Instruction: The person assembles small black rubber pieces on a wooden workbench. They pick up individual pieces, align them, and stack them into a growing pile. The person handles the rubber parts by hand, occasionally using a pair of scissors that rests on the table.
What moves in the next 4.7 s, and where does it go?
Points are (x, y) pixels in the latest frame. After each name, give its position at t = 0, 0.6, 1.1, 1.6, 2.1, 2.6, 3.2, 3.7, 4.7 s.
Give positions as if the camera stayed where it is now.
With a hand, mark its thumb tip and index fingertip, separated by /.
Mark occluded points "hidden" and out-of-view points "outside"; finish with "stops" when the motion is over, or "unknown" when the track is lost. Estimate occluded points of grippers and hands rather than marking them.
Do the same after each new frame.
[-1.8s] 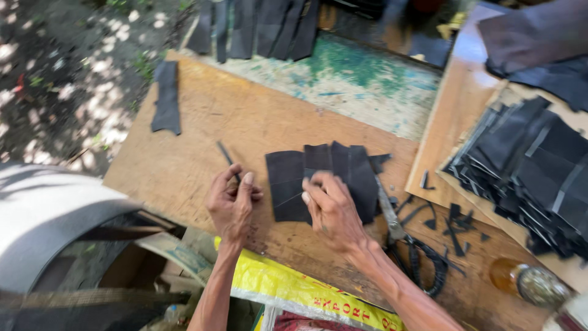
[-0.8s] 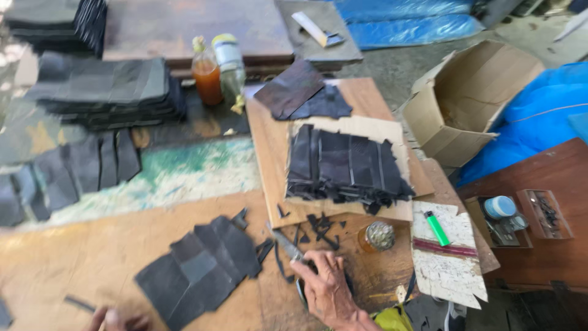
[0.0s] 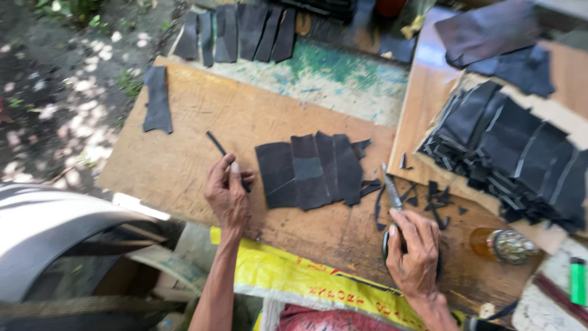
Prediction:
black rubber patchwork sheet: (309, 170) (321, 166) (352, 196) (370, 205) (393, 229) (430, 222) (406, 202) (402, 197) (405, 197)
thin straight black rubber strip: (226, 156) (229, 154) (267, 151) (316, 147) (347, 152) (347, 176) (361, 172) (366, 172) (367, 169)
black-handled scissors: (401, 216) (385, 245) stops
left hand: (235, 165)/(234, 156) (240, 162)/(242, 158) (269, 182)/(296, 187) (318, 188)/(327, 195) (341, 202)/(354, 203) (350, 197)/(358, 185) (364, 214)/(365, 168) (363, 211)/(368, 167) (366, 210)/(369, 166)
right hand: (392, 226)/(394, 207) (348, 178)/(354, 163) (406, 195)/(395, 176) (408, 250)/(391, 202) (375, 256)/(387, 217) (411, 225)/(424, 201) (407, 207)/(412, 187) (405, 204)/(416, 180) (404, 203)/(418, 178)

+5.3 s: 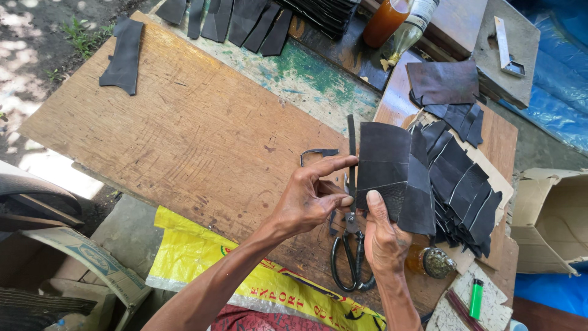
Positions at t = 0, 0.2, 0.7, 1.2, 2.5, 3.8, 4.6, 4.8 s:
black rubber patchwork sheet: (396, 177) (396, 177) (397, 177) (392, 179) (386, 181) (304, 204) stops
thin straight black rubber strip: (352, 162) (351, 162) (350, 163) (349, 164) (343, 166) (261, 181) (271, 187) (271, 188)
left hand: (344, 198)/(354, 159) (346, 198)/(354, 159) (348, 199)/(352, 158) (346, 201)/(351, 159) (339, 194)/(345, 162) (255, 211)/(263, 180) (266, 207)/(273, 187) (267, 209)/(274, 189)
right hand: (375, 198)/(388, 179) (373, 198)/(386, 180) (368, 203)/(381, 184) (362, 207)/(373, 188) (353, 205)/(368, 188) (285, 182)/(287, 168) (296, 192)/(294, 181) (295, 192)/(293, 179)

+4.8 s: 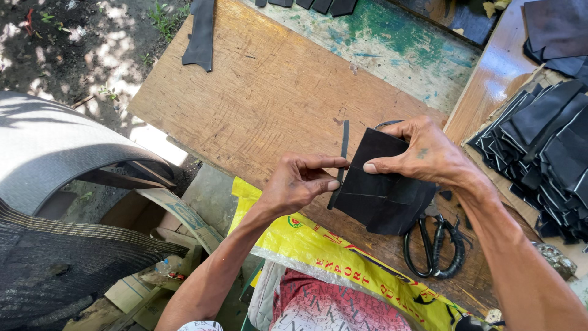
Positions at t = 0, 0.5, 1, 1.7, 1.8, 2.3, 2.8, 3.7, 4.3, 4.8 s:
black rubber patchwork sheet: (383, 183) (390, 185) (397, 191) (394, 190) (394, 189) (392, 192) (391, 194) (390, 200) stops
thin straight black rubber strip: (342, 164) (350, 165) (360, 168) (358, 167) (358, 167) (357, 170) (359, 171) (358, 178) (360, 181) (360, 184)
left hand: (336, 185)/(345, 164) (338, 187)/(351, 168) (347, 187)/(364, 164) (351, 180)/(364, 163) (350, 178)/(364, 162) (351, 176)/(364, 156) (354, 178)/(366, 157) (358, 179)/(369, 160) stops
right hand: (368, 169)/(367, 154) (372, 169)/(371, 152) (381, 176)/(385, 163) (380, 174)/(384, 162) (379, 175)/(383, 163) (380, 175)/(383, 162) (382, 177)/(385, 166) (383, 182)/(387, 173) (382, 185)/(383, 173) (382, 188)/(385, 179)

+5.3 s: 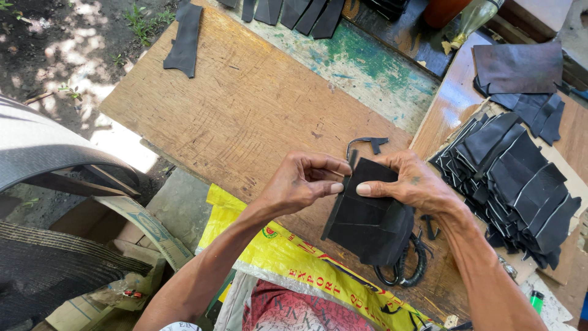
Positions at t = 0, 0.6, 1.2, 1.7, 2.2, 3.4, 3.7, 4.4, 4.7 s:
thin straight black rubber strip: (340, 195) (339, 197) (342, 201) (339, 201) (340, 205) (340, 209) (339, 203) stops

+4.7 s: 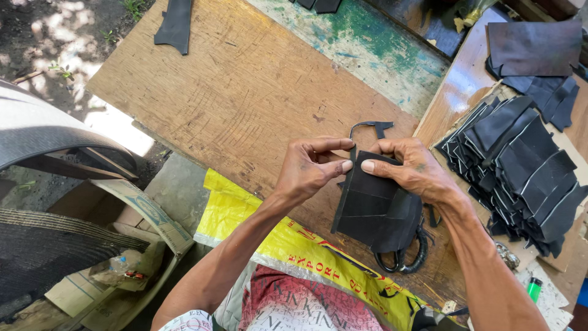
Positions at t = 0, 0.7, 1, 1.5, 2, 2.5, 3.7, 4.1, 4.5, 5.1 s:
black rubber patchwork sheet: (378, 200) (376, 204) (376, 205) (375, 203) (373, 204) (374, 208) (328, 129) (335, 133) (339, 129) (339, 129)
thin straight black rubber strip: (345, 188) (344, 193) (343, 194) (344, 192) (343, 194) (344, 198) (274, 132) (277, 134) (286, 118) (286, 118)
curved black rubber offcut with forked end: (373, 124) (373, 124) (373, 124) (373, 124) (373, 124) (373, 124) (373, 124) (373, 124) (377, 123) (451, 199)
left hand: (349, 166)/(351, 144) (348, 162)/(339, 145) (349, 161)/(339, 148) (346, 159)/(339, 150) (347, 158)/(338, 150) (350, 164)/(341, 153) (273, 136)/(274, 91) (271, 134)/(278, 92) (262, 98)/(259, 79) (263, 103)/(271, 99)
right hand: (365, 168)/(364, 168) (366, 171)/(361, 168) (365, 171)/(362, 169) (366, 166)/(362, 170) (366, 167)/(361, 171) (367, 173)/(361, 174) (294, 136)/(289, 104) (303, 135)/(297, 117) (388, 122)/(388, 112) (466, 203)/(477, 189)

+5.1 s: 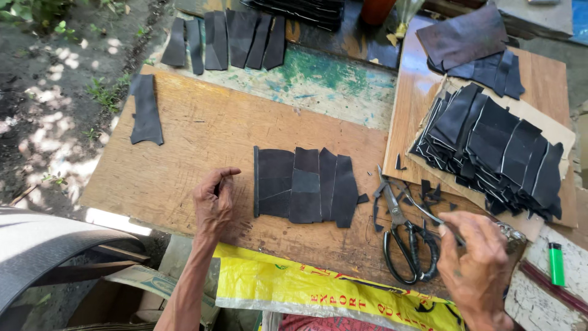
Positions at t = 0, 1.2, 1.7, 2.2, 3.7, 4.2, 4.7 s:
black rubber patchwork sheet: (306, 185) (300, 192) (302, 185) (307, 183) (301, 166) (301, 166) (309, 165)
thin straight black rubber strip: (256, 182) (256, 182) (256, 182) (256, 182) hidden hidden (266, 193)
long notched black rubber piece: (145, 109) (145, 109) (137, 114) (169, 154) (248, 175) (247, 177) (215, 182)
curved black rubber offcut with forked end: (434, 218) (408, 212) (408, 212) (408, 212) (348, 222) (409, 226) (409, 226)
left hand: (229, 176)/(236, 170) (188, 143)/(187, 139) (148, 120)/(138, 120) (181, 166)/(179, 159) (264, 182)/(253, 156) (267, 196)/(256, 161) (234, 187)/(223, 164)
right hand: (443, 227)/(448, 212) (328, 203)/(334, 172) (333, 208)/(358, 172) (326, 202)/(367, 153) (367, 223)/(356, 202) (338, 217)/(345, 197) (315, 187)/(313, 180)

